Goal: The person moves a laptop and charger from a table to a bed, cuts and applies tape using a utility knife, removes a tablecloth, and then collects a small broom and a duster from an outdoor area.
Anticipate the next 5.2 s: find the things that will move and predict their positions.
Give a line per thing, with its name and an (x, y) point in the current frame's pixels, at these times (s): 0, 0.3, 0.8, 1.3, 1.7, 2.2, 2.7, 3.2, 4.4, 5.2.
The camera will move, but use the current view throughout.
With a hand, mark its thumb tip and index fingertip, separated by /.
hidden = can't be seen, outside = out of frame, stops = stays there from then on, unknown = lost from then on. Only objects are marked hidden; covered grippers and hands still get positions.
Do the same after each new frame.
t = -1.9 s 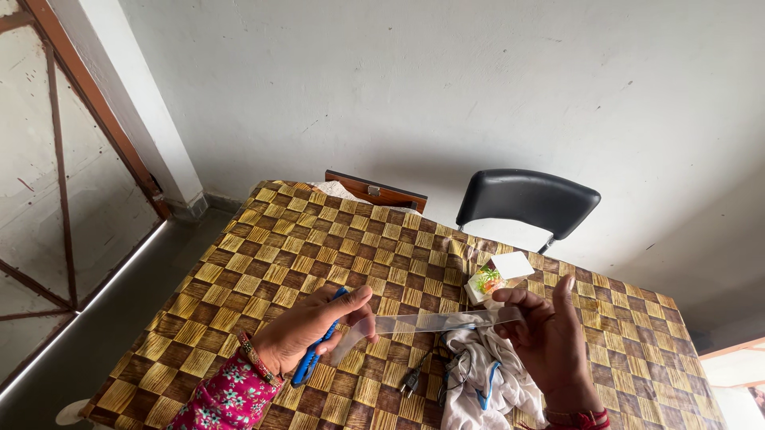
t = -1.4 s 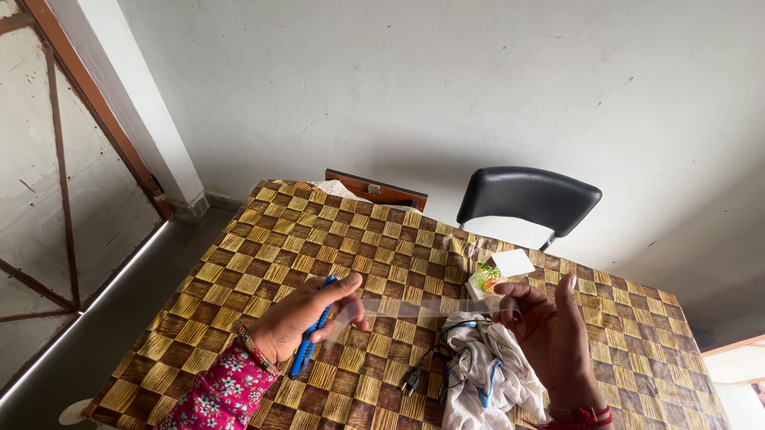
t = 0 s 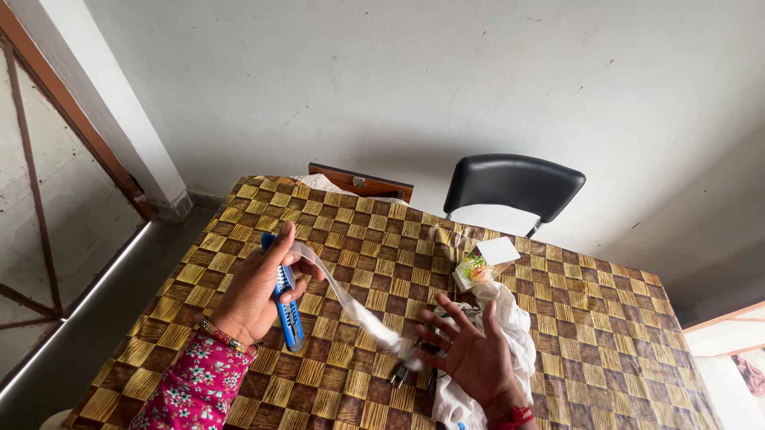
blue utility knife: (283, 293) (275, 295) (256, 305) (201, 343) (221, 346) (318, 328) outside outside hidden hidden
strip of clear tape: (354, 308) (308, 258) (331, 314) (254, 318) (279, 335) (355, 325) outside outside hidden hidden
small clear box with colorful decoration and cord: (484, 263) (484, 263) (484, 263) (460, 250) (463, 216) (528, 391) outside hidden hidden hidden
left hand: (283, 228)/(283, 263) (290, 233)/(288, 273) (278, 239)/(270, 283) (214, 274)/(213, 319) (247, 276)/(256, 301) (353, 280)/(360, 297) (501, 414)/outside outside unknown
right hand: (496, 302)/(437, 297) (494, 306)/(442, 304) (457, 275)/(503, 241) (459, 249)/(486, 221) (470, 204)/(497, 174) (551, 315)/(589, 281) outside outside unknown

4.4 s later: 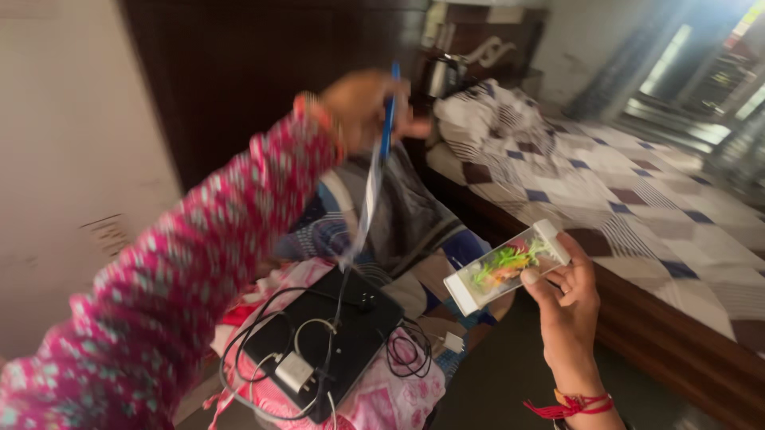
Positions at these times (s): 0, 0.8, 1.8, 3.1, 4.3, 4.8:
blue utility knife: (390, 113) (300, 14) (353, 112) (375, 162) (278, 342) (280, 333)
strip of clear tape: (368, 209) (346, 83) (366, 174) (364, 211) (334, 293) (335, 297)
small clear box with colorful decoration and cord: (507, 266) (607, 203) (568, 291) (543, 273) (383, 283) (358, 298)
left hand: (401, 82)/(402, 106) outside (366, 96)/(357, 105) (373, 146)/(377, 154) (266, 342)/(275, 335) (273, 335)/(283, 340)
right hand: (528, 274)/(557, 238) (627, 212)/(642, 202) (590, 290)/(613, 281) (565, 274)/(577, 259) (382, 297)/(404, 263) (350, 318)/(375, 282)

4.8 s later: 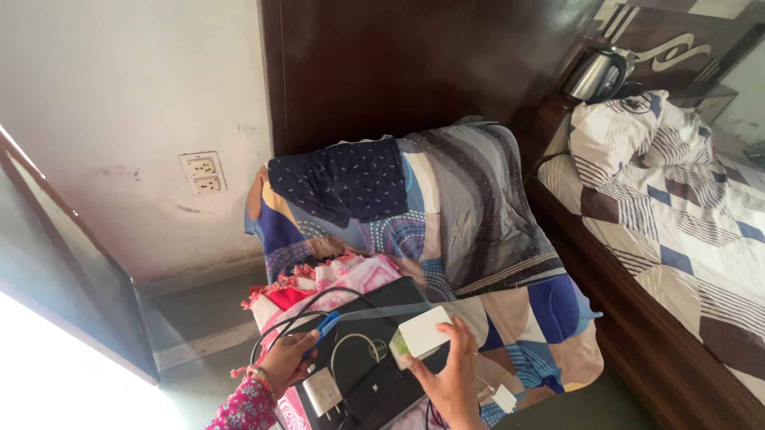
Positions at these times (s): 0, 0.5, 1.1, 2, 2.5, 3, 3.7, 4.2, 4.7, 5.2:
blue utility knife: (320, 332) (318, 335) (316, 332) (326, 323) (329, 325) (291, 311) (249, 359) (348, 371) (364, 364) hidden
strip of clear tape: (385, 312) (383, 312) (379, 315) (373, 314) (382, 314) (394, 309) (366, 319) (366, 319) (366, 319) hidden
small clear box with colorful decoration and cord: (420, 337) (410, 351) outside hidden hidden hidden hidden hidden hidden hidden
left hand: (314, 334)/(321, 339) (313, 341)/(319, 343) (310, 339)/(316, 345) (319, 327)/(326, 329) (320, 337)/(323, 332) (286, 324)/(290, 318) (247, 376)/(256, 373) (344, 382)/(346, 362) (251, 416)/(225, 397) outside
right hand: (405, 357)/(442, 325) (394, 360)/(416, 309) (391, 386)/(428, 338) (390, 317)/(404, 320) (341, 333)/(347, 337) (344, 322)/(349, 328) (271, 388)/(277, 390) (403, 358)/(399, 355) (299, 369)/(292, 370) outside

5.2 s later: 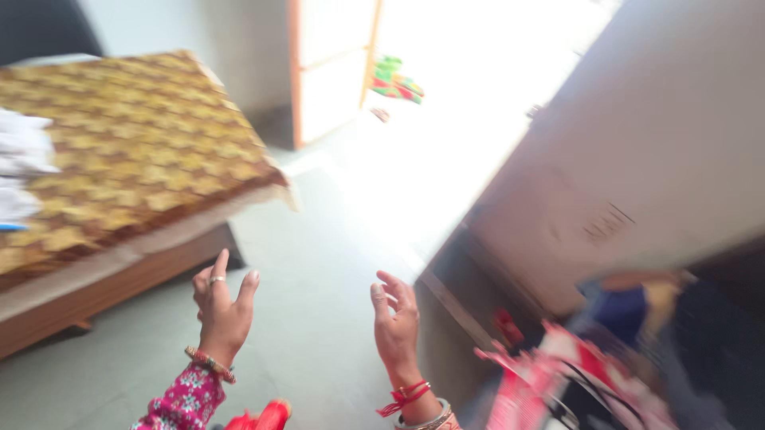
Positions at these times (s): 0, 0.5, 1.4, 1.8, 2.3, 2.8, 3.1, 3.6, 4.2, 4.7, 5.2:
white cloth with blue stripe: (21, 165) (21, 165) (75, 212) (56, 235) (84, 244) outside outside (133, 189) (131, 200) (128, 214) (227, 193)
brown and yellow checkered tablecloth: (114, 149) (114, 149) (114, 149) (114, 149) (66, 224) outside outside outside (36, 170) outside (128, 109)
left hand: (256, 277)/(224, 255) outside outside outside outside outside outside outside outside (148, 248)/(137, 174) (265, 204)/(264, 160)
right hand: (377, 284)/(378, 271) (124, 221)/(132, 210) (40, 218)/(38, 176) (54, 238)/(43, 235) (72, 251)/(66, 249) outside outside/(7, 250) (139, 82)/(151, 39) (197, 214)/(198, 208) (129, 175)/(109, 150) (169, 179)/(158, 153)

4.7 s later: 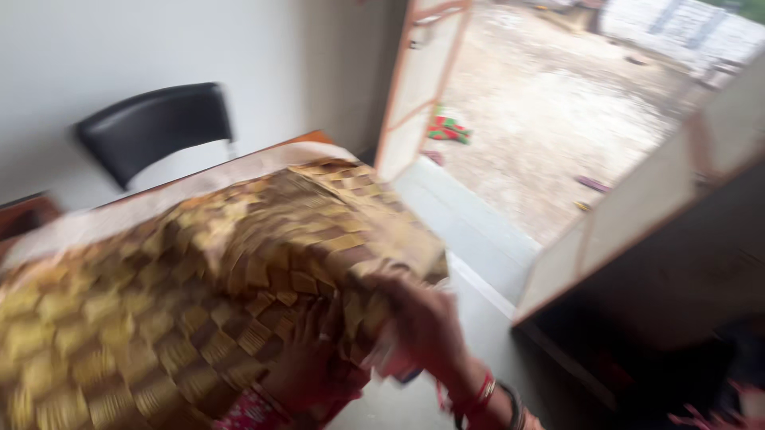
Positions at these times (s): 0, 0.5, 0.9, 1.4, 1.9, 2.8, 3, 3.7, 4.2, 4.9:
white cloth with blue stripe: (392, 354) (467, 331) (467, 238) (485, 176) (549, 144) (540, 152) (538, 153) (451, 139) (429, 179) (316, 259)
brown and yellow checkered tablecloth: (215, 293) (329, 235) (372, 181) (465, 114) (507, 99) (619, 58) (601, 75) (539, 98) stops
left hand: (364, 374)/(343, 290) (442, 291)/(431, 241) (461, 210)/(461, 181) (496, 126)/(489, 116) (541, 85)/(537, 73) (618, 61)/(620, 53) (587, 63)/(587, 63) (472, 85)/(471, 77) (383, 200)/(382, 194) (318, 308)/(285, 314)
right hand: (398, 310)/(378, 287) (418, 301)/(401, 272) (495, 188)/(483, 173) (522, 119)/(521, 100) (580, 101)/(586, 92) unknown

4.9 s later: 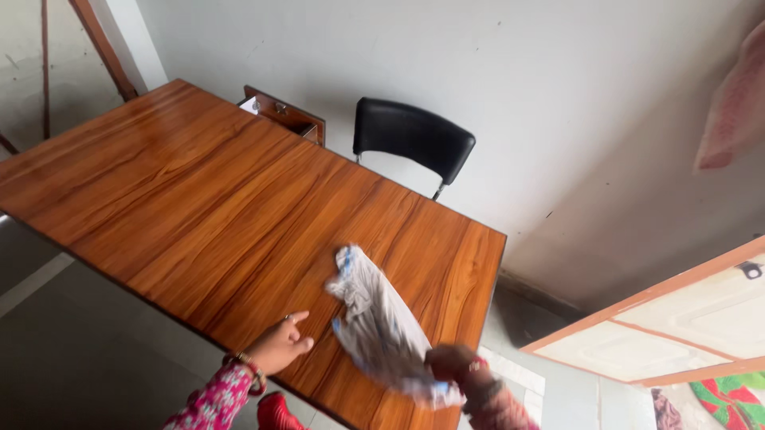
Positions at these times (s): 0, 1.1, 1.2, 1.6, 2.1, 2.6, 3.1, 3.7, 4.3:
white cloth with blue stripe: (382, 325) (316, 307) (316, 307) (316, 307) (316, 307) (316, 307) (316, 307) (316, 307) hidden
left hand: (310, 343)/(302, 315) (459, 344)/(444, 290) (448, 353)/(443, 303) (442, 334)/(429, 292) (454, 298)/(439, 261) (417, 248)/(378, 222) (409, 256)/(392, 232) (405, 269)/(371, 249) (515, 313)/(502, 279)
right hand: (427, 361)/(423, 355) (640, 423)/(656, 400) (675, 427)/(682, 406) (582, 415)/(574, 400) (495, 315)/(483, 302) (444, 265)/(420, 247) (422, 256)/(426, 254) (409, 272)/(405, 261) (558, 304)/(579, 284)

